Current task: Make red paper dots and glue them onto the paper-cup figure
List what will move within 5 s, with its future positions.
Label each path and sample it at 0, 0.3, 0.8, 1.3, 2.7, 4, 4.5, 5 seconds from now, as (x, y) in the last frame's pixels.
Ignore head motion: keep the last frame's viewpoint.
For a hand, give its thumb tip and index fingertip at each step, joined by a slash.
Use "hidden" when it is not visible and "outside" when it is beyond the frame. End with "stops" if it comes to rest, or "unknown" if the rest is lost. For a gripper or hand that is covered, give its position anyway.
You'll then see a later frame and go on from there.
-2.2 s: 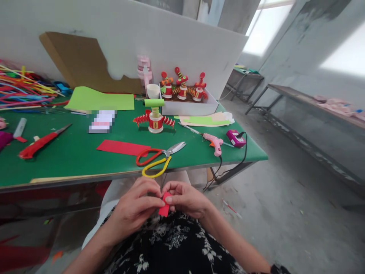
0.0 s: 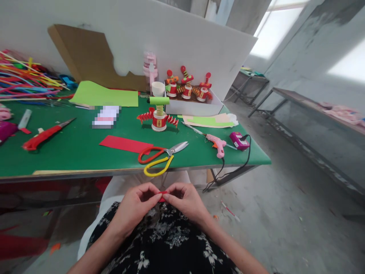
scissors with red and yellow handles: (165, 154) (165, 154) (165, 154) (165, 154) (165, 154) (165, 154) (166, 155) (160, 195)
small folded red paper piece: (163, 196) (163, 189) (162, 188) (161, 187) (161, 190) (169, 181) (183, 170) (185, 166)
left hand: (165, 195)/(160, 198) (163, 188)/(159, 192) (163, 187)/(156, 194) (161, 185)/(157, 193) (160, 187)/(157, 194) (160, 176)/(160, 180) (152, 165)/(156, 161) (160, 198)/(161, 199)
right hand: (160, 196)/(163, 198) (157, 194)/(162, 195) (155, 192)/(159, 195) (156, 192)/(159, 195) (164, 182)/(163, 192) (168, 181)/(171, 182) (185, 170)/(185, 172) (185, 165)/(186, 167)

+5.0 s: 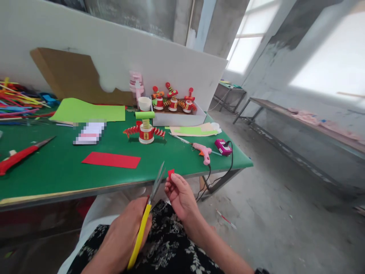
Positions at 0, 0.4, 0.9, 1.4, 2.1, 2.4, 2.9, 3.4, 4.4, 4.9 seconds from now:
scissors with red and yellow handles: (147, 208) (151, 207) (153, 205) (153, 205) (152, 206) (151, 207) (148, 209) (143, 213) (132, 227) (128, 231)
small folded red paper piece: (171, 175) (167, 175) (164, 177) (163, 178) (164, 178) (164, 179) (164, 181) (162, 185) (160, 198) (160, 201)
left hand: (148, 211)/(149, 212) (144, 216)/(152, 206) (145, 214)/(153, 207) (145, 215)/(151, 207) (143, 216)/(149, 211) (141, 217)/(147, 212) (136, 220)/(143, 214) (131, 226)/(140, 218) (122, 239)/(130, 229) (120, 244)/(126, 239)
right hand: (171, 174)/(172, 176) (168, 177)/(169, 179) (166, 179)/(166, 181) (166, 179)/(166, 181) (166, 180)/(166, 181) (166, 181)/(166, 183) (165, 183)/(165, 186) (164, 186)/(165, 189) (160, 200)/(161, 200) (159, 202)/(161, 201)

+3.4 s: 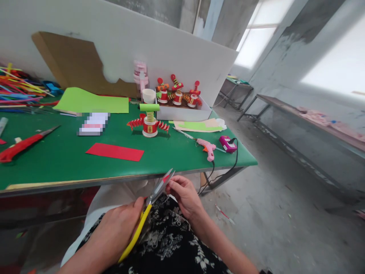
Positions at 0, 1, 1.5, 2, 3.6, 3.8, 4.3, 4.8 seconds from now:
scissors with red and yellow handles: (146, 206) (136, 219) (132, 222) (121, 200) (135, 195) (140, 204) (148, 204) (150, 201)
small folded red paper piece: (167, 180) (163, 192) (163, 195) (164, 198) (161, 177) stops
left hand: (134, 217)/(143, 210) (126, 229)/(133, 220) (124, 234)/(129, 230) (137, 210)/(133, 206) (141, 197)/(143, 192) (133, 209)/(139, 207) (136, 213)/(144, 206) (138, 211)/(146, 205)
right hand: (168, 181)/(168, 183) (163, 195)/(164, 194) (163, 196)/(164, 195) (161, 197)/(164, 197) (159, 178)/(162, 178) (163, 177)/(167, 178) stops

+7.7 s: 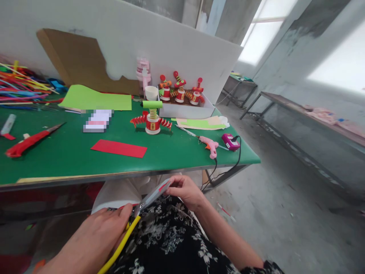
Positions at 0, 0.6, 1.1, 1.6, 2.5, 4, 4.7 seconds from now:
scissors with red and yellow handles: (135, 215) (131, 220) (130, 222) (123, 212) (120, 184) (155, 195) (156, 194)
small folded red paper piece: (163, 188) (161, 192) (162, 193) (164, 192) (147, 186) (166, 186) (166, 186)
left hand: (122, 224)/(131, 217) (111, 232)/(125, 224) (112, 237)/(126, 223) (124, 218)/(124, 217) (145, 185)/(135, 181) (144, 203)/(149, 199) (145, 203)/(151, 198)
right hand: (163, 192)/(166, 190) (162, 193)/(165, 191) (162, 194)/(165, 192) (161, 193)/(165, 192) (164, 167)/(154, 179) (166, 173)/(167, 172) (167, 173)/(168, 172)

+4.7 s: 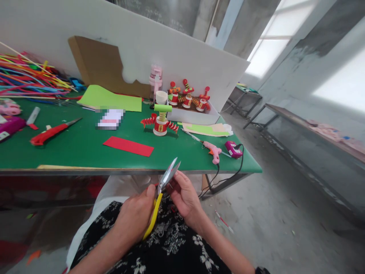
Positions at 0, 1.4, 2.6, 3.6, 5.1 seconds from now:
scissors with red and yellow handles: (159, 193) (157, 197) (155, 203) hidden (135, 179)
small folded red paper piece: (171, 185) (174, 182) (174, 184) (171, 189) (157, 182)
left hand: (149, 200)/(154, 196) (144, 205)/(152, 198) (145, 214)/(150, 206) unknown
right hand: (172, 172)/(173, 171) (174, 174)/(175, 174) (175, 179)/(176, 180) (170, 188)/(171, 189) (155, 182)/(157, 183)

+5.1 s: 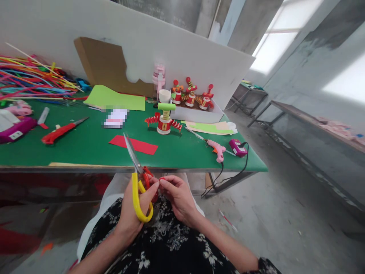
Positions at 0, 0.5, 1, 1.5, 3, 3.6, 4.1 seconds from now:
scissors with red and yellow handles: (140, 177) (151, 200) (157, 199) (158, 198) (154, 203) (152, 206) (148, 210)
small folded red paper piece: (161, 180) (175, 178) (175, 178) (176, 181) (175, 186) (175, 188) (175, 190)
left hand: (159, 179)/(153, 177) (143, 206)/(147, 200) (148, 204)/(151, 202) (148, 205)/(153, 201) (143, 211)/(149, 206) (142, 214)/(147, 209) (140, 219)/(144, 213)
right hand: (160, 180)/(162, 181) (172, 177)/(174, 178) (172, 179)/(173, 178) (173, 178)/(173, 179) (169, 184)/(173, 184) (169, 186)/(171, 186) (169, 190)/(170, 190)

